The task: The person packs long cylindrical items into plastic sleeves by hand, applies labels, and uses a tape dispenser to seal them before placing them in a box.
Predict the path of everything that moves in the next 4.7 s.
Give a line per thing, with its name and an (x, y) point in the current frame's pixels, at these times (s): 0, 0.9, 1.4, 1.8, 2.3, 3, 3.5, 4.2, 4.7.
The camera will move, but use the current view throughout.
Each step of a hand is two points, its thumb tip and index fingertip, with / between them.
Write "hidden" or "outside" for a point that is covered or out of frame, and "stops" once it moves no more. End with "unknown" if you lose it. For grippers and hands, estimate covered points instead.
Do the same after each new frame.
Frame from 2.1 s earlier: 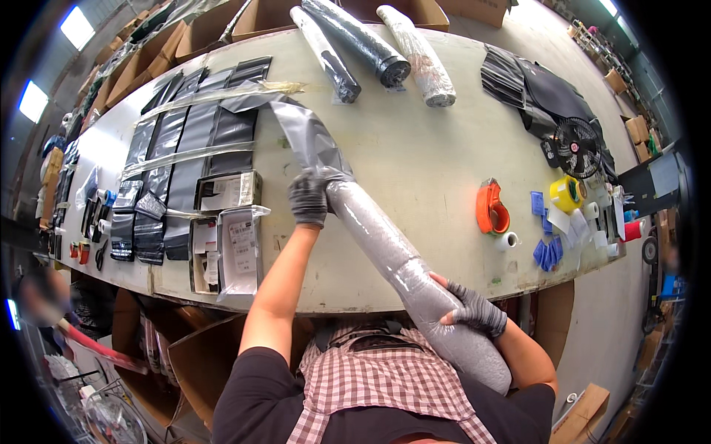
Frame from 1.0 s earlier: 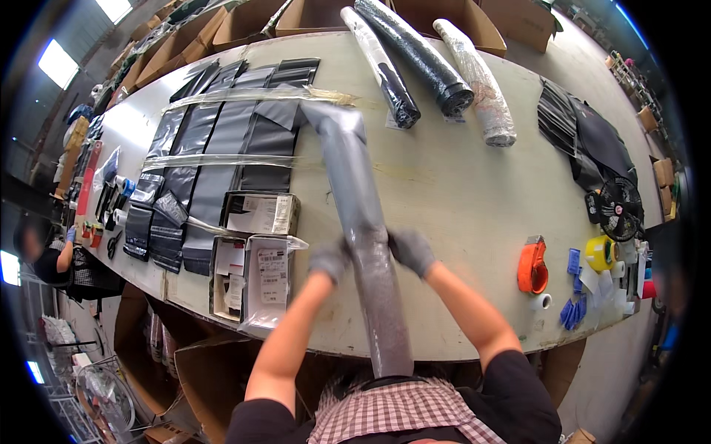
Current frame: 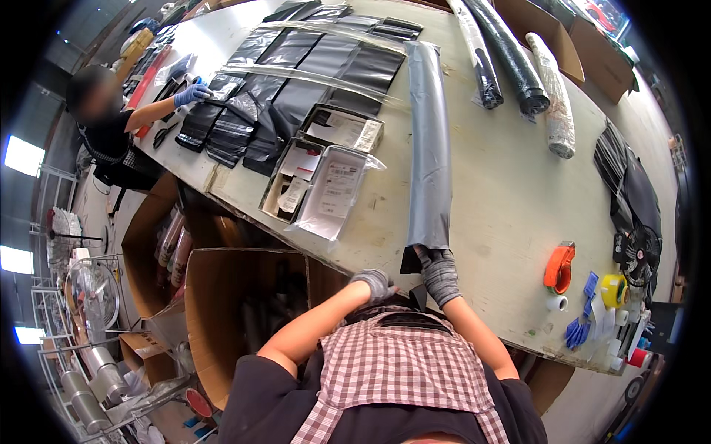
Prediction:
gray plastic mailing sleeve: (430, 153) (436, 152) (441, 157) (438, 157) (441, 152) (438, 165) (433, 176) (442, 148) (436, 133)
small paper card: hidden hidden (305, 187) (430, 263) hidden hidden hidden hidden hidden
left hand: (398, 277)/(388, 275) (302, 200)/(294, 193) (312, 188)/(310, 184) (421, 239)/(425, 227) (424, 241)/(427, 233) (408, 259)/(417, 239) (402, 307)/(404, 303) (410, 225)/(409, 222) (411, 199)/(402, 188)
right hand: (428, 261)/(423, 246) (428, 269)/(422, 251) (422, 288)/(419, 277) (435, 268)/(431, 273) (429, 241)/(423, 237) (430, 265)/(430, 268) (442, 269)/(434, 273) (457, 227)/(452, 222) (429, 200)/(442, 176)

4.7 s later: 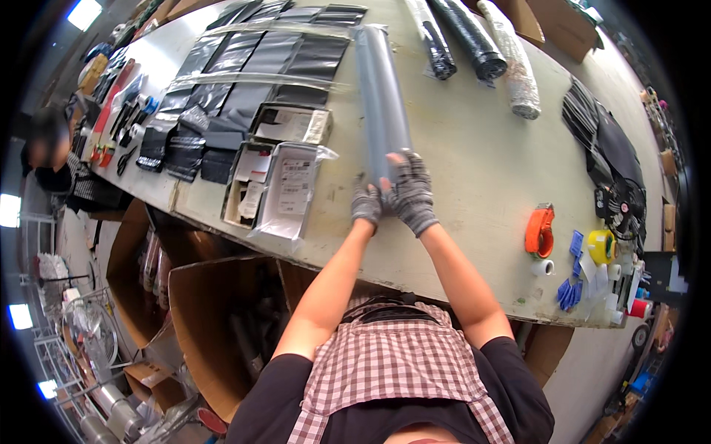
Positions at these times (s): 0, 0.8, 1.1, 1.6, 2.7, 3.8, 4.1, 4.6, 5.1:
gray plastic mailing sleeve: (384, 113) (383, 177) (383, 176) (380, 171) (389, 162) stops
white shipping label: (294, 184) (294, 184) (296, 181) (293, 180) (391, 202) (394, 215) (389, 217) (386, 223) (402, 162)
left hand: (371, 184)/(360, 175) (297, 212)/(300, 199) (300, 211)/(305, 193) (298, 205)/(300, 198) (374, 242)/(374, 247) (381, 245)/(384, 251) (382, 253)/(379, 257) (383, 255)/(376, 254) (286, 332)/(277, 326)
right hand: (388, 183)/(396, 156) (378, 273)/(370, 259) (374, 267)/(370, 259) (372, 259)/(368, 253) (398, 214)/(391, 206) (388, 250)/(385, 237) (390, 253)/(383, 244) (390, 246)/(386, 248) (419, 179)/(411, 170)

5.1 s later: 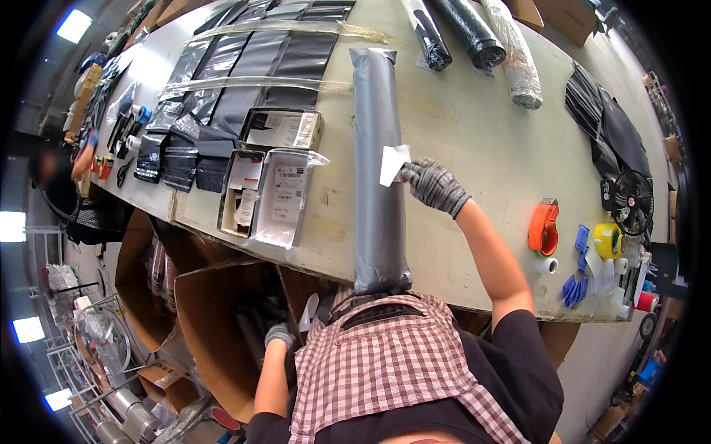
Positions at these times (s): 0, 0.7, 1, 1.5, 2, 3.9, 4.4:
gray plastic mailing sleeve: (378, 169) (369, 171) (366, 210) (374, 247) (374, 247) (385, 227) (421, 225)
white shipping label: (393, 164) (379, 172) (367, 230) (373, 262) (373, 262) (387, 237) (425, 230)
orange tape dispenser: (543, 228) (543, 228) (536, 212) (396, 334) (401, 327) (508, 246) (508, 246)
left hand: (291, 333)/(283, 327) (379, 190)/(365, 146) (373, 253)/(345, 206) (358, 304)/(357, 299) (334, 300)/(316, 276) (391, 315)/(368, 274) (388, 228)/(421, 225)
right hand: (413, 179)/(405, 170) (456, 233)/(456, 226) (517, 220)/(528, 226) (417, 351)/(414, 330) (404, 332)/(420, 323) (397, 288)/(380, 286) (438, 320)/(443, 274)

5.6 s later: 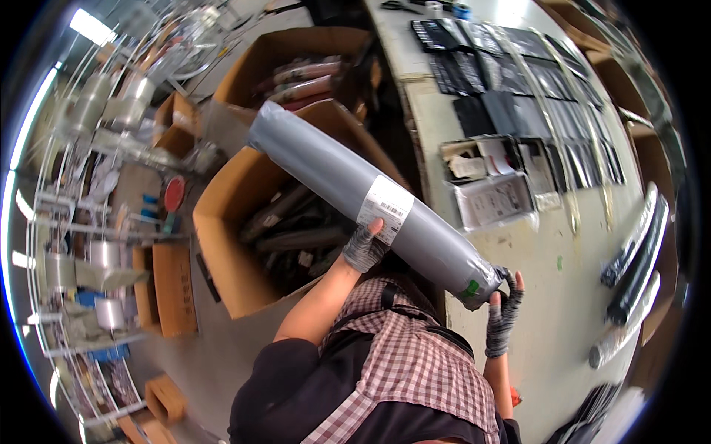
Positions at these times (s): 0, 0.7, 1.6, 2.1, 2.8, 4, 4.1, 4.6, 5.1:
gray plastic mailing sleeve: (375, 203) (317, 250) hidden hidden hidden hidden hidden hidden hidden
white shipping label: (386, 209) (288, 259) hidden hidden hidden hidden hidden hidden hidden
orange tape dispenser: (514, 396) (514, 396) (514, 396) (514, 396) (513, 411) (507, 412) stops
white roll with red and black pattern: hidden hidden hidden hidden hidden (411, 414) (411, 413) outside outside
left hand: (378, 222)/(396, 206) (285, 256)/(305, 249) (624, 246)/(636, 236) (634, 287)/(652, 279) (589, 356)/(607, 359) (511, 383)/(534, 367) (510, 385)/(534, 369) (516, 361)/(538, 358) (546, 353)/(567, 338)
right hand: (493, 295)/(517, 275) (484, 286)/(485, 277) (478, 308)/(479, 304) (485, 303)/(485, 298) (492, 398)/(495, 398) (378, 390)/(380, 401) (380, 391)/(382, 400) outside outside

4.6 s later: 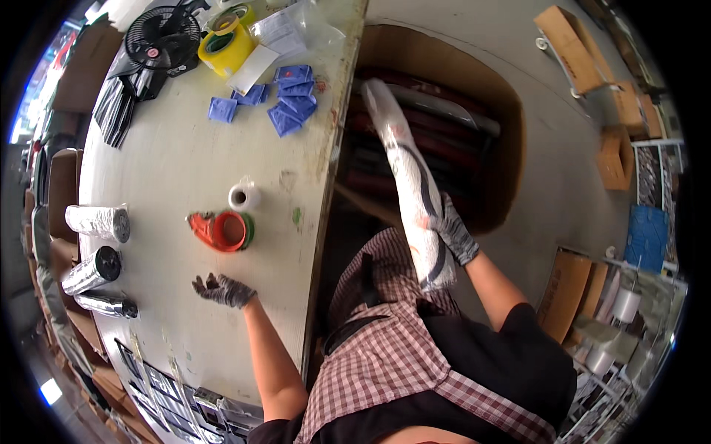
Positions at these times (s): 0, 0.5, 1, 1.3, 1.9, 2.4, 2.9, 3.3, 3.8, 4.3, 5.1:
white roll with red and black pattern: (412, 183) (294, 317) (181, 328) (196, 313) (197, 297) (188, 340) stops
gray plastic mailing sleeve: hidden hidden (187, 423) (187, 423) (187, 423) (198, 425) (201, 435) (205, 442) outside outside outside
left hand: (222, 279)/(195, 280) (199, 372)/(179, 366) (247, 417)/(236, 417) outside (247, 424)/(238, 421) (241, 421)/(238, 416) (250, 425)/(245, 422) (253, 437)/(251, 437) outside outside outside
right hand: (420, 220)/(427, 189) (321, 341)/(342, 297) (266, 327)/(225, 312) (268, 311)/(220, 291) (251, 297)/(215, 282) (231, 367)/(220, 369) (254, 401)/(250, 403) (259, 419)/(257, 420) (254, 438)/(246, 439) (246, 441)/(243, 438) (215, 441)/outside

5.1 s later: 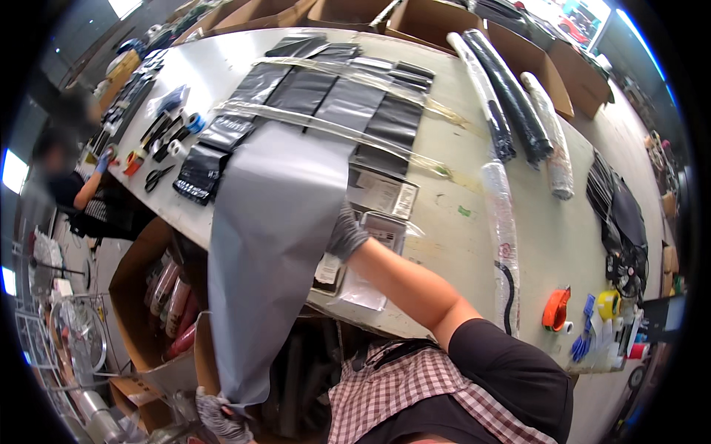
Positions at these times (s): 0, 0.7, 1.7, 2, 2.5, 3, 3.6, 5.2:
white roll with red and black pattern: (505, 250) (505, 250) (511, 323) (501, 340) (482, 364) (487, 342) (438, 272) hidden
gray plastic mailing sleeve: (276, 228) (478, 255) (475, 216) (468, 214) (492, 213) (510, 207) (479, 167) (471, 239)
left hand: (216, 395)/(210, 387) (449, 346)/(449, 343) (427, 279)/(440, 270) (425, 272)/(440, 262) (457, 271)/(463, 266) (430, 255)/(429, 251) (422, 202)/(420, 197) (430, 330)/(420, 322)
right hand: (348, 180)/(316, 184) (453, 218)/(473, 196) (532, 365)/(501, 356) (518, 383)/(500, 354) (506, 384)/(485, 376) (510, 359)/(488, 360) (468, 210)/(467, 211) (481, 334)/(483, 327)

